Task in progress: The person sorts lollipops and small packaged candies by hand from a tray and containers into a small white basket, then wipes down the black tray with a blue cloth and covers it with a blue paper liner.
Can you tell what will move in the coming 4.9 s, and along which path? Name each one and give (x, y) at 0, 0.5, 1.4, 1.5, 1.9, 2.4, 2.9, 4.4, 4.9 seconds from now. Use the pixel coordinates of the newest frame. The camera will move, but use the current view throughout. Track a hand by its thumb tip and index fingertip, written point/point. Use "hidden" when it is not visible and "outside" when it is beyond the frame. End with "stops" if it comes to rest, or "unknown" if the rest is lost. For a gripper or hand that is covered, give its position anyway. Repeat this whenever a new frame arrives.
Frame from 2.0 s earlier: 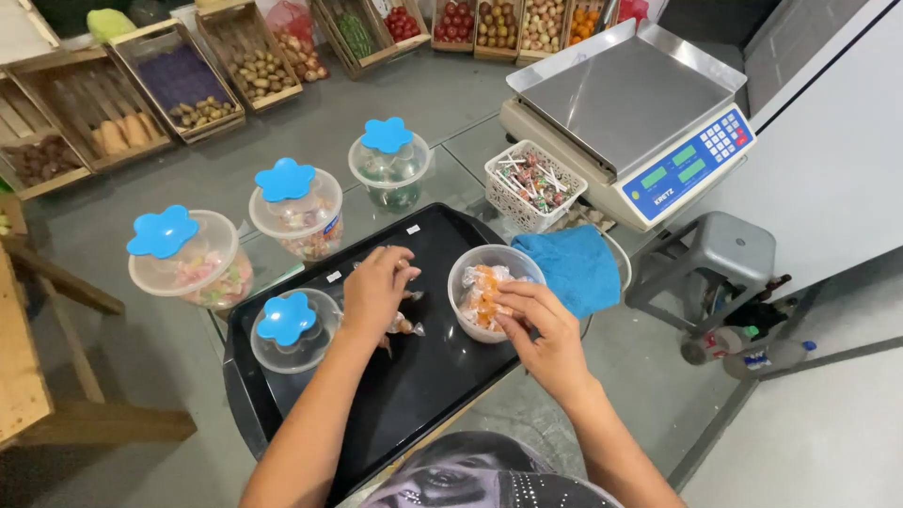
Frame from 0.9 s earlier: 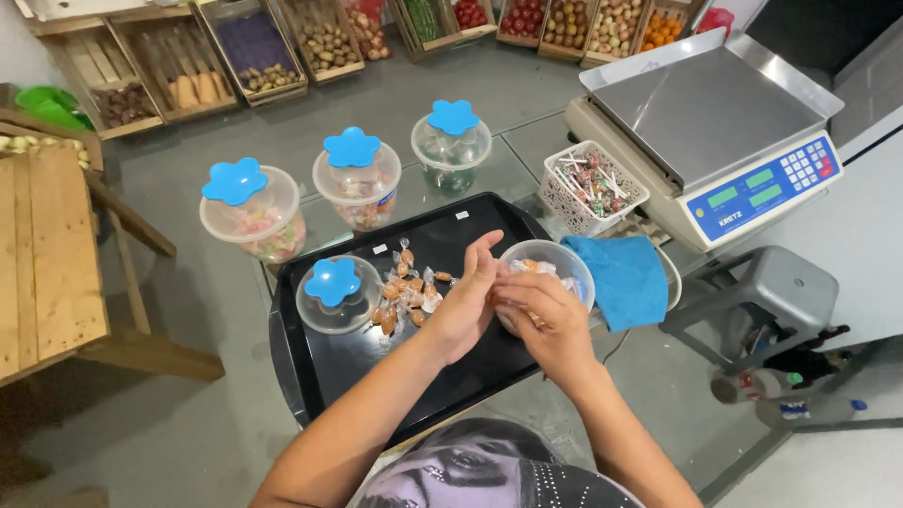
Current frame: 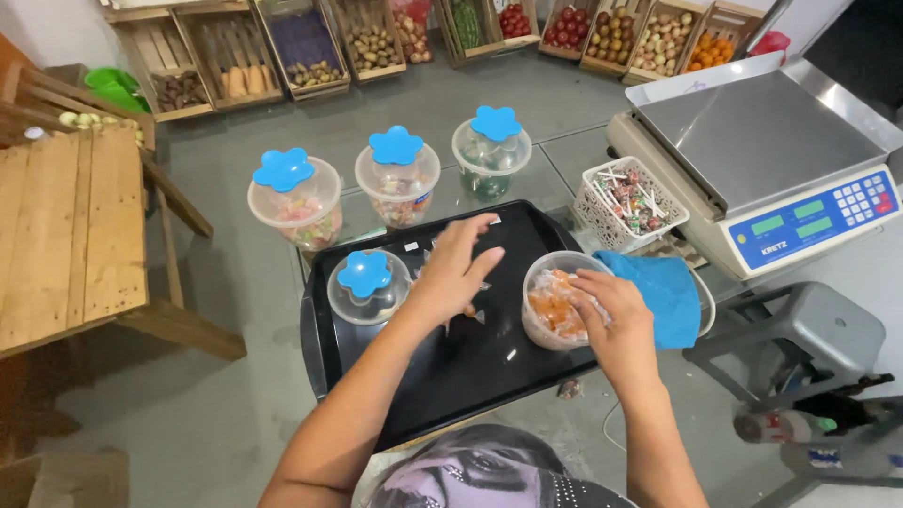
left hand: (499, 253)/(494, 218) (482, 304)/(472, 279) (492, 297)/(491, 286) (534, 300)/(540, 284) (468, 301)/(464, 273) (510, 274)/(509, 251) (436, 291)/(444, 270) (460, 322)/(458, 312) (481, 295)/(483, 290)
right hand: (571, 298)/(570, 284) (551, 313)/(546, 303) (569, 300)/(571, 282) (539, 308)/(544, 283) (608, 289)/(600, 274) (559, 314)/(565, 291) (612, 291)/(604, 277) (584, 305)/(585, 292) (586, 317)/(590, 289)

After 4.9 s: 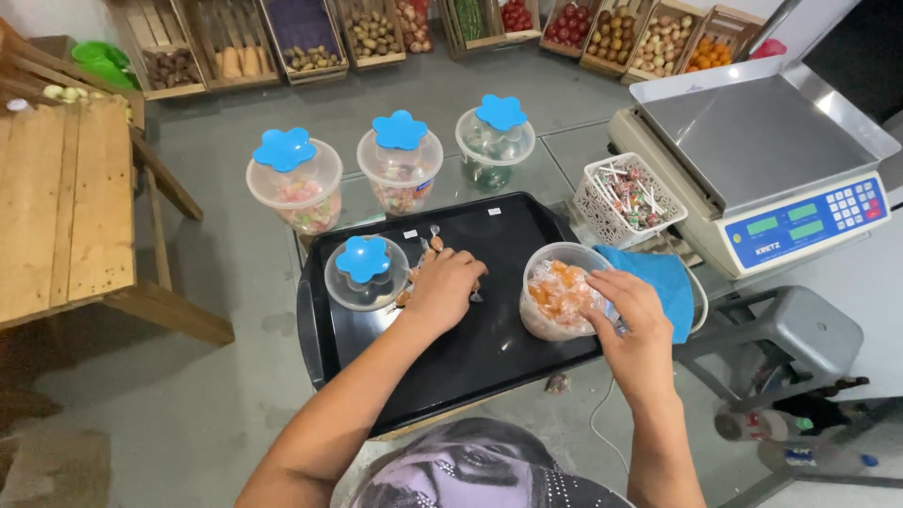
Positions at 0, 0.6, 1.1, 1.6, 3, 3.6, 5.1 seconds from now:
left hand: (478, 285)/(480, 280) (532, 286)/(536, 287) (448, 270)/(448, 266) (461, 227)/(470, 222) (546, 290)/(552, 259) (430, 270)/(432, 264) (570, 275)/(560, 238)
right hand: (584, 307)/(589, 279) (550, 306)/(560, 287) (561, 300)/(560, 292) (558, 301)/(569, 275) (561, 300)/(573, 272) (596, 289)/(597, 276) (556, 301)/(576, 264)

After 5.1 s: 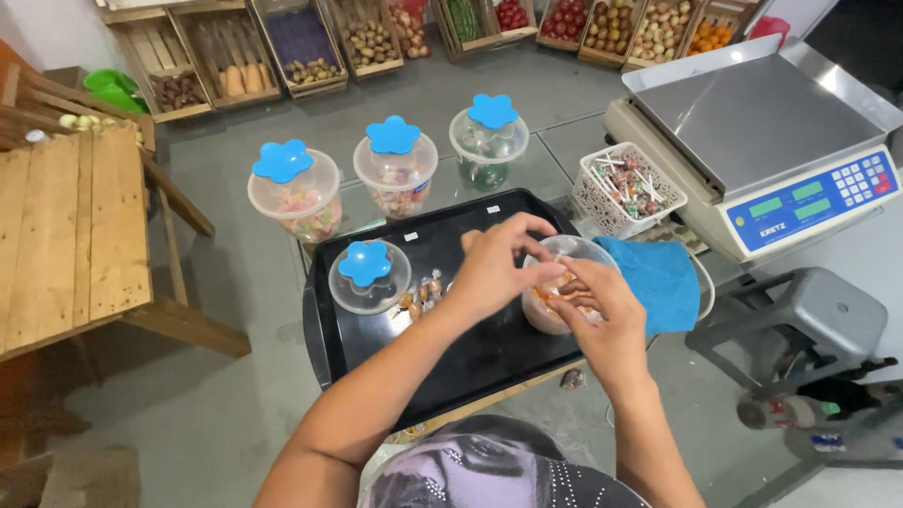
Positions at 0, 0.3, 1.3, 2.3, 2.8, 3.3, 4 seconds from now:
left hand: (565, 270)/(553, 234) (446, 259)/(449, 251) (549, 287)/(548, 281) (425, 297)/(408, 289) (499, 298)/(492, 276) (411, 306)/(409, 300) (591, 307)/(582, 277)
right hand: (552, 297)/(570, 259) (575, 292)/(573, 286) (549, 285)/(548, 266) (617, 258)/(605, 237) (553, 299)/(550, 266) (611, 267)/(607, 247) (547, 319)/(644, 268)

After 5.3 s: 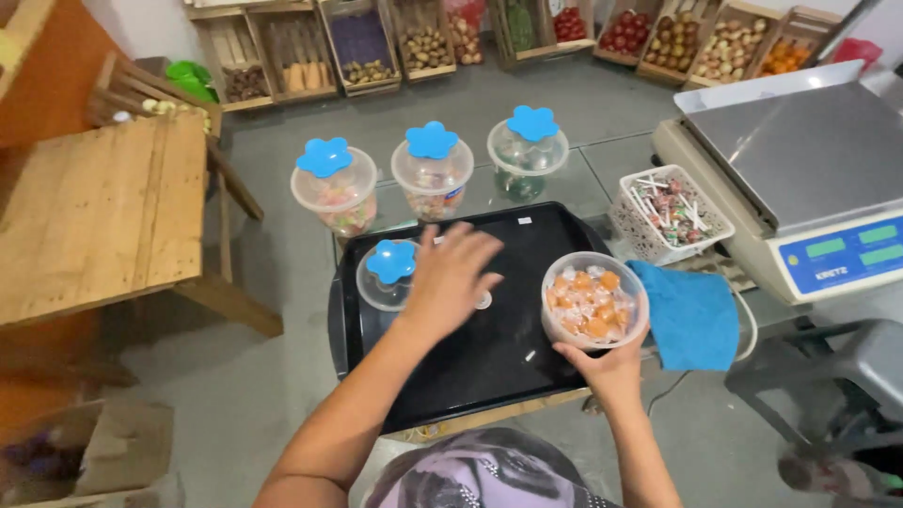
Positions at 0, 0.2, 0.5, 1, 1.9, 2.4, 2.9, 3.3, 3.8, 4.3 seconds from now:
clear plastic tub of orange candies: (593, 302) (588, 303) (595, 311) (592, 321) (655, 141) (599, 134) (600, 149) stops
clear domed lid with blue flower top: (394, 271) (396, 273) (559, 284) (606, 300) (676, 108) (608, 112) (609, 124) stops
small white lattice basket: (670, 216) (670, 216) (670, 216) (670, 216) (670, 216) (670, 216) (670, 216) (667, 214) (611, 223) (480, 283)
bunch of wrapped lollipops: (673, 209) (673, 209) (673, 209) (673, 209) (673, 209) (673, 209) (673, 209) (670, 208) (609, 220) (443, 290)
left hand: (497, 279)/(500, 243) (413, 294)/(395, 241) (564, 308)/(559, 241) (609, 322)/(616, 269) (464, 355)/(460, 298) (463, 353)/(458, 299) (465, 350)/(458, 298) (465, 350)/(461, 297) (472, 264)/(471, 241) (431, 259)/(433, 249)
right hand: (559, 350)/(639, 304) (548, 348)/(635, 297) (544, 347)/(624, 296) (543, 348)/(623, 303) (623, 158)/(717, 132) (571, 142)/(633, 124) (565, 216)/(595, 184) (644, 245)/(737, 232) (581, 269)/(681, 229) (544, 272)/(512, 261)

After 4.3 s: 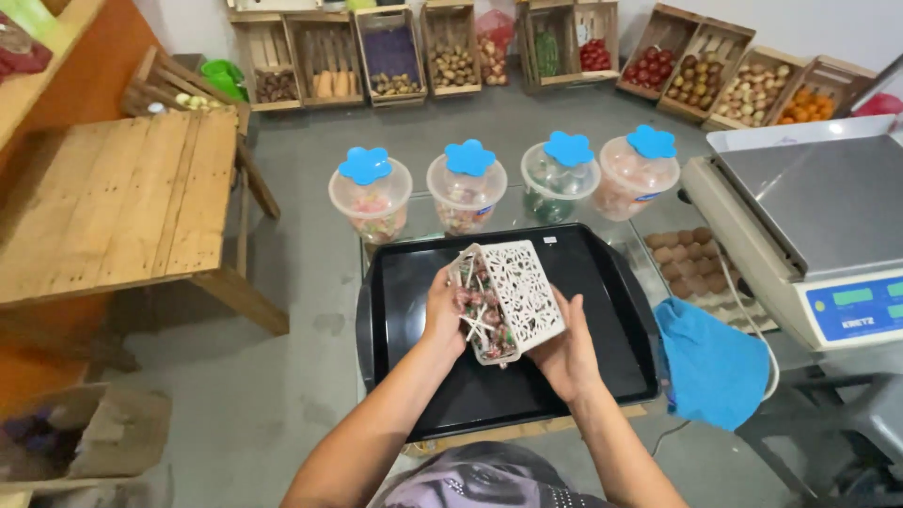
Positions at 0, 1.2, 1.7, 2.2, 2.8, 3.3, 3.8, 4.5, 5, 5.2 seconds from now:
small white lattice basket: (509, 301) (571, 265) (593, 268) (564, 247) (632, 321) (646, 302) (640, 298) (684, 286) (663, 310) (679, 336)
blue cloth: (711, 364) (711, 364) (711, 364) (704, 352) (663, 315) (652, 384) (636, 391) (629, 396) (704, 323) (704, 350)
bunch of wrapped lollipops: (480, 305) (483, 286) stops
left hand: (462, 272)/(464, 263) (491, 315)/(468, 258) (542, 278)/(526, 261) (535, 250)/(539, 234) (623, 330)/(633, 305) (633, 339)/(619, 324) (652, 376)/(648, 347) (641, 374)/(551, 245) (653, 385)/(651, 338) (648, 409)/(689, 400)
right hand: (578, 295)/(544, 282) (555, 282)/(593, 244) (599, 291)/(640, 250) (697, 350)/(700, 353) (636, 322)/(659, 279) (644, 299)/(614, 270) (677, 327)/(636, 288) (650, 355)/(658, 307) (696, 324)/(731, 293) (633, 341)/(656, 305)

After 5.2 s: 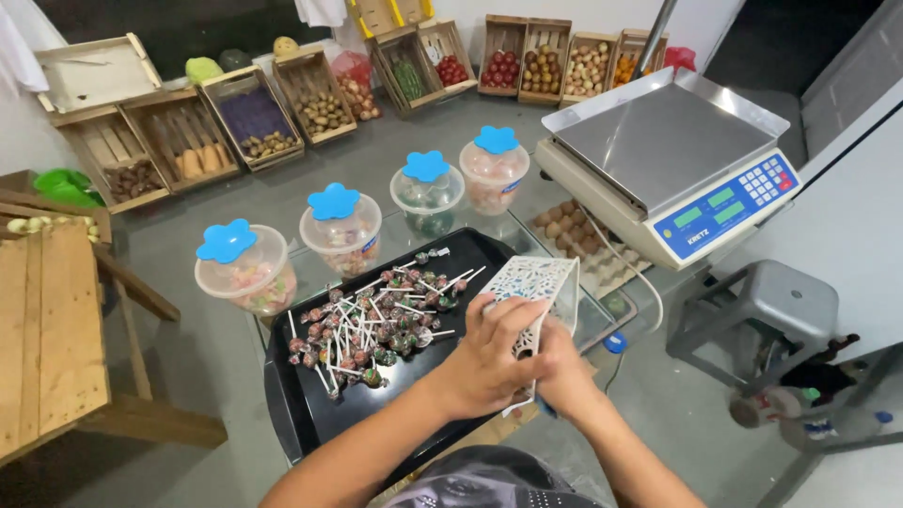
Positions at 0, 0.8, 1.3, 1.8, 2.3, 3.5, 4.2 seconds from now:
small white lattice basket: (529, 310) (468, 217) (526, 334) (501, 332) (500, 342) stops
blue cloth: (573, 310) (607, 390) (605, 283) (602, 291) stops
left hand: (547, 380)/(565, 360) (477, 266)/(426, 201) (507, 358)/(442, 305) (446, 382)/(438, 316) (430, 326)/(426, 333) (447, 304)/(453, 298) (516, 349)/(507, 351)
right hand: (529, 321)/(535, 282) (612, 375)/(581, 363) (601, 287)/(601, 266) (531, 340)/(533, 307) (546, 340)/(532, 305) (549, 351)/(535, 310) (547, 350)/(533, 313)

